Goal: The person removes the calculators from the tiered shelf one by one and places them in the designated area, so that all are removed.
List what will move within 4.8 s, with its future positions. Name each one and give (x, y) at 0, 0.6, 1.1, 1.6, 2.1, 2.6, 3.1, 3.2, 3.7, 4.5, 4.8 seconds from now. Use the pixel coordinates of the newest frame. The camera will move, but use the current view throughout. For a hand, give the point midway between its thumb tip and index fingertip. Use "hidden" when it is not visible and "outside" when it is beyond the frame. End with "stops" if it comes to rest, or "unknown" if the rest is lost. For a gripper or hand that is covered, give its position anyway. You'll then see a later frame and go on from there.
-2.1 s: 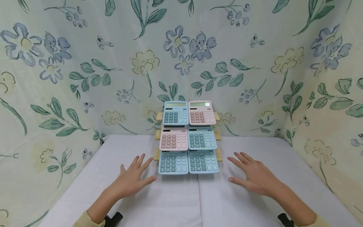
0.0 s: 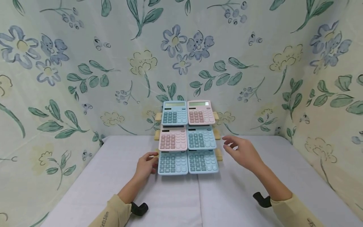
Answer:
pink calculator: (201, 113) (201, 113) (201, 113) (201, 113) (201, 113) (200, 112) (201, 112) (201, 112) (201, 113) (208, 113) (214, 114)
right hand: (226, 143) (224, 126) (222, 119) (220, 118) (217, 118) (215, 118) (215, 119) (215, 119) (216, 118) (224, 119) (230, 120)

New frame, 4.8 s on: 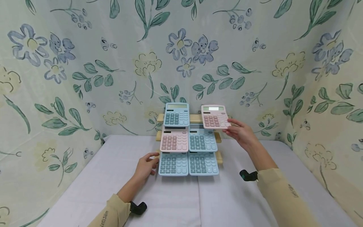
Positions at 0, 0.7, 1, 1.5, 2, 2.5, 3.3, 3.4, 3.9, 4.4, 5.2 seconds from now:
pink calculator: (216, 117) (228, 119) (235, 121) (244, 125) (251, 131) (254, 135) (258, 143) stops
right hand: (231, 123) (245, 126) (251, 128) (261, 132) (268, 138) (271, 142) (276, 151) (276, 151) (276, 154) (278, 155) (278, 156)

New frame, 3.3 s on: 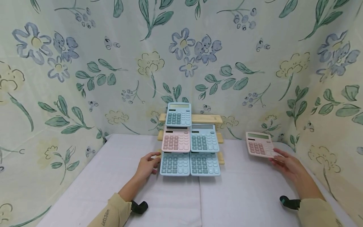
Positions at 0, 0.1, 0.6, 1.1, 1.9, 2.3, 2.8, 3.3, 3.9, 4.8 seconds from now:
right hand: (278, 152) (278, 153) (279, 155) (280, 156) (281, 158) (281, 157) (283, 157) (284, 157) (285, 147) (256, 132)

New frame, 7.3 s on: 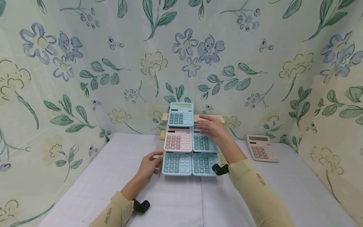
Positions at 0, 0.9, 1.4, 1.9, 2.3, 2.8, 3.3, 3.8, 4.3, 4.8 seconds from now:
blue calculator: (181, 114) (181, 114) (181, 114) (181, 114) (181, 115) (182, 115) (182, 115) (183, 115) (189, 114) (197, 113)
right hand: (202, 119) (196, 121) (194, 121) (194, 121) (195, 121) (195, 121) (196, 121) (198, 120) (204, 120) (212, 121)

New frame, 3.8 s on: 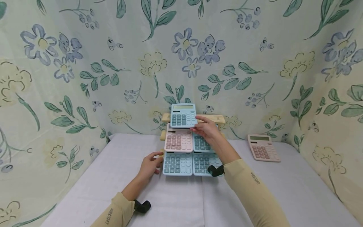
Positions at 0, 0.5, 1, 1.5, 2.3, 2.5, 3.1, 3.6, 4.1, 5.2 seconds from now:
blue calculator: (184, 115) (190, 114) (197, 114) (208, 116) (226, 118) (231, 119) (242, 124) (244, 130) (240, 140) (238, 144)
right hand: (198, 120) (204, 120) (212, 121) (225, 123) (242, 126) (247, 127) (258, 131) (262, 139) (257, 147) (253, 151)

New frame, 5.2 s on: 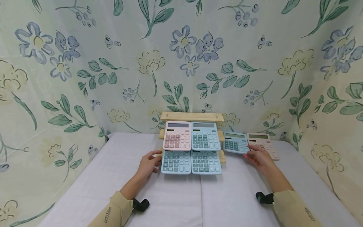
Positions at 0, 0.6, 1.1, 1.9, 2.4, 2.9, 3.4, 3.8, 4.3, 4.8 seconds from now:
right hand: (252, 149) (253, 149) (255, 150) (257, 153) (263, 155) (274, 156) (274, 155) (267, 152) (256, 148) (249, 146)

